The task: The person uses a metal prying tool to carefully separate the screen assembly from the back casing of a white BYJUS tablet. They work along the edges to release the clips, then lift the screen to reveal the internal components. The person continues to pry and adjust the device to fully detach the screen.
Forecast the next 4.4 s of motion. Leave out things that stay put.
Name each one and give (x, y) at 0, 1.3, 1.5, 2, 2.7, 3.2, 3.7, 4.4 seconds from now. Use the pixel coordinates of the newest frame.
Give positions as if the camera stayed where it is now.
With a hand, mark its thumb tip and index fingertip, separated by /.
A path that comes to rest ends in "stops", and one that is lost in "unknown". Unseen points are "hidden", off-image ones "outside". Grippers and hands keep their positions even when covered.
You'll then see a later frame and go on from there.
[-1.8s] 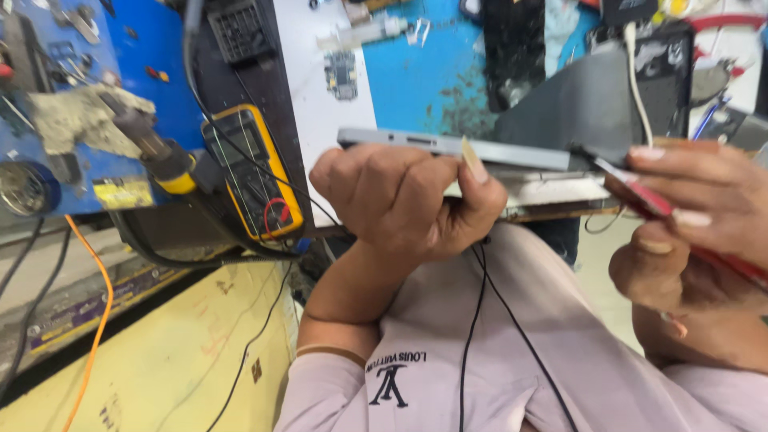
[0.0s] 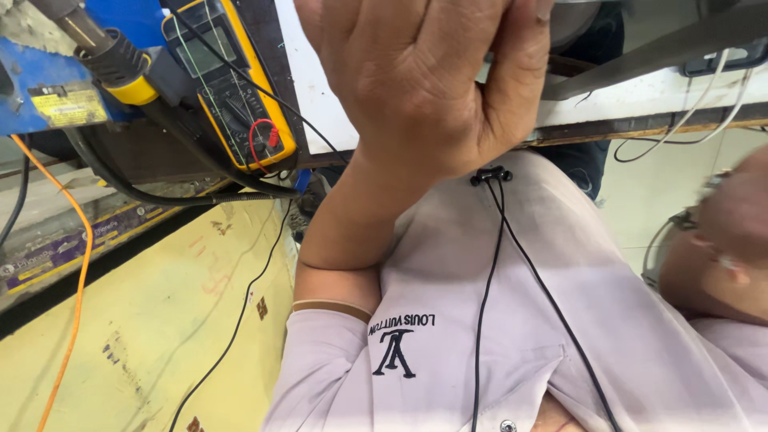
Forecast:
white BYJU'S tablet with gray stand: hidden (576, 51) (573, 51) (560, 49) (538, 41) outside outside outside
red metal tweezers: hidden (665, 65) (663, 69) (623, 69) (561, 68) (499, 114) (543, 216) (662, 148)
right hand: (723, 93)/(729, 42) (680, 62)/(666, 20) (666, 63)/(657, 21) (629, 73)/(622, 28) (579, 81)/(571, 37) (533, 77)/(533, 20) (543, 159)/(550, 104) (674, 65)/(697, 26)

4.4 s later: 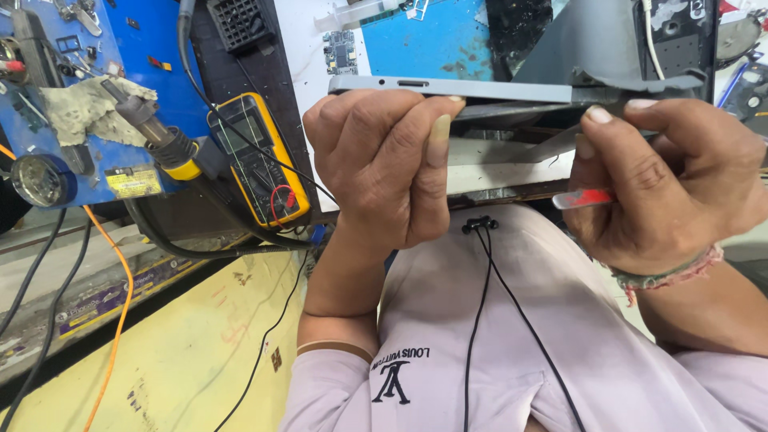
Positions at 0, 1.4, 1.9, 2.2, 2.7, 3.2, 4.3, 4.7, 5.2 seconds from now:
white BYJU'S tablet with gray stand: (516, 96) (507, 121) (517, 135) (513, 146) (497, 160) (492, 169) (497, 170) (490, 173) (487, 182)
red metal tweezers: (594, 198) (760, 278) outside outside (745, 197) (741, 186) (736, 211) (722, 212) (723, 249)
left hand: (446, 127)/(452, 96) (439, 171)/(443, 136) (437, 183)/(445, 149) (443, 186)/(447, 163) (455, 217)/(450, 200) (461, 233)/(448, 217) (461, 219)/(445, 209) (463, 218)/(444, 197) (461, 245)/(446, 222)
right hand: (595, 135)/(599, 111) (712, 214)/(717, 191) outside (751, 210)/outside (648, 183)/(691, 156) (650, 185)/(695, 160) (642, 228)/(706, 184) (616, 210)/(674, 210) (625, 244)/(680, 232)

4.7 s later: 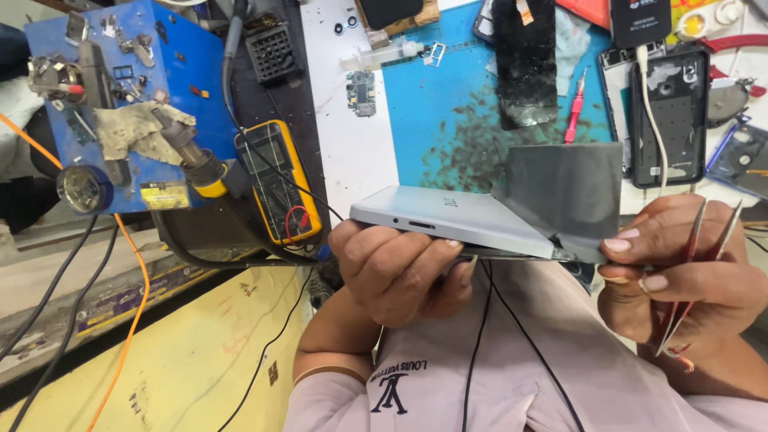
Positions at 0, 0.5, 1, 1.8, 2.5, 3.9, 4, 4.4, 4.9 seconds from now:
white BYJU'S tablet with gray stand: (492, 222) (489, 229) (487, 250) (471, 272) (477, 268) (480, 259) (478, 253) (483, 248) (502, 223)
red metal tweezers: (694, 274) (696, 305) (664, 323) (596, 275) (583, 254) (627, 319) (627, 319) (636, 306) (656, 320)
left hand: (466, 262)/(451, 243) (464, 286)/(451, 265) (463, 323)/(449, 308) (472, 361)/(437, 348) (477, 361)/(447, 334) (475, 340)/(454, 326) (474, 342)/(449, 330) (349, 386)/(265, 333) (281, 310)/(245, 259)
right hand: (603, 262)/(653, 268) (612, 292)/(659, 287) (578, 333)/(627, 321) (584, 339)/(561, 268) (586, 313)/(559, 259) (583, 364)/(573, 319) (582, 368)/(571, 324) (589, 333)/(590, 308) (607, 293)/(607, 271)

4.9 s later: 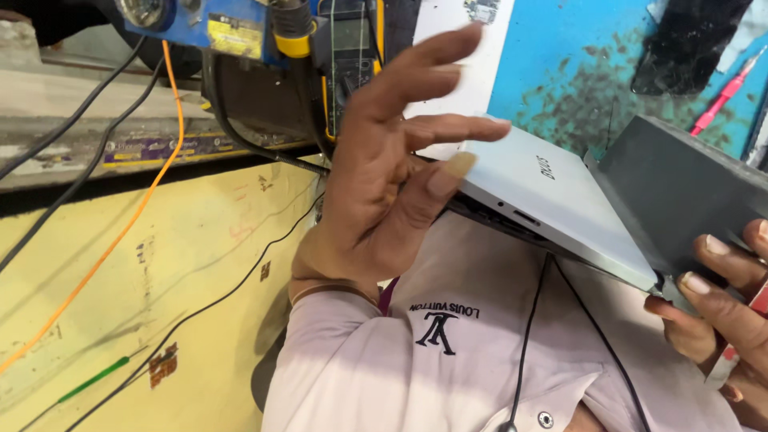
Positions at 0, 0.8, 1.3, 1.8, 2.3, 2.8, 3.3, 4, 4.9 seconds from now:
white BYJU'S tablet with gray stand: (594, 204) (641, 185) (640, 188) (651, 178) (638, 172) (654, 121) (665, 121) (621, 121) (650, 135)
red metal tweezers: (732, 348) hidden hidden hidden (710, 230) outside outside outside hidden
left hand: (457, 166)/(440, 92) (510, 171)/(538, 127) (513, 173)/(537, 148) (514, 168)/(533, 140) (517, 167)/(537, 144) (505, 137)/(514, 98) (523, 108)/(550, 77) (531, 119)/(544, 89) (517, 118)/(540, 87)
right hand: (679, 308)/(702, 285) (706, 243)/(740, 216) (707, 234)/(733, 208) (709, 248)/(727, 224) (667, 201)/(663, 168) outside outside (719, 113)/(756, 88) (752, 150)/outside

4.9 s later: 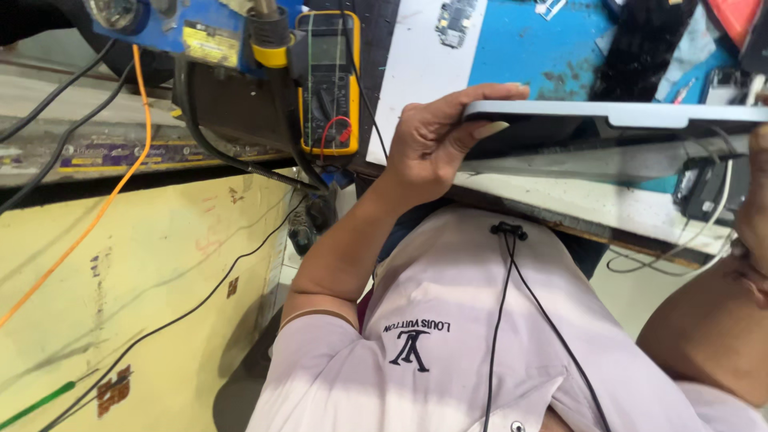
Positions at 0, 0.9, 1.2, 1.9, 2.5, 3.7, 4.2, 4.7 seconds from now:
white BYJU'S tablet with gray stand: (612, 138) (596, 78) (597, 81) (599, 86) (604, 93) (596, 93) (579, 243) (554, 232)
red metal tweezers: hidden outside outside hidden hidden (725, 174) (729, 258) (705, 256)
left hand: (489, 122)/(510, 92) (492, 81)/(493, 30) (499, 94)/(483, 21) (506, 122)/(495, 68) (494, 128)/(473, 106) (489, 147)/(498, 109) (478, 163)/(463, 140) (478, 166)/(461, 157)
right hand: (700, 152)/(729, 127) (718, 77)/(739, 74) (725, 63)/(758, 53) (745, 58)/(721, 62) (737, 95)/(720, 67) (660, 149)/(707, 136) (665, 285)/(687, 277) (658, 282)/(667, 262)

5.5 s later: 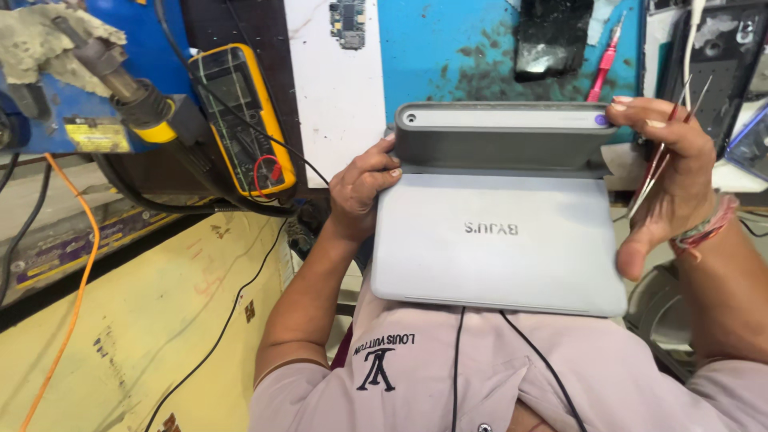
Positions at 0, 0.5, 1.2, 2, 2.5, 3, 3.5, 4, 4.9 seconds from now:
white BYJU'S tablet with gray stand: (502, 210) (499, 210) (508, 198) (505, 62) (509, 60) (507, 68) (508, 73) stops
red metal tweezers: (666, 150) (658, 138) (638, 156) (671, 111) (652, 120) (638, 128) (634, 137) (637, 139) (641, 138)
left hand: (406, 178)/(395, 177) (408, 178)/(393, 177) (410, 174)/(396, 166) (331, 130)/(369, 82) (332, 137)/(371, 84) (335, 140)/(383, 99) (339, 142)/(388, 103) (343, 145)/(389, 105) (348, 145)/(387, 104)
right hand: (625, 275)/(647, 126) (593, 184)/(622, 148) (584, 178)/(631, 111) (602, 134)/(607, 64) (590, 131)/(599, 76) (581, 132)/(591, 88) (570, 130)/(585, 96) (569, 137)/(583, 88) (570, 137)/(589, 89)

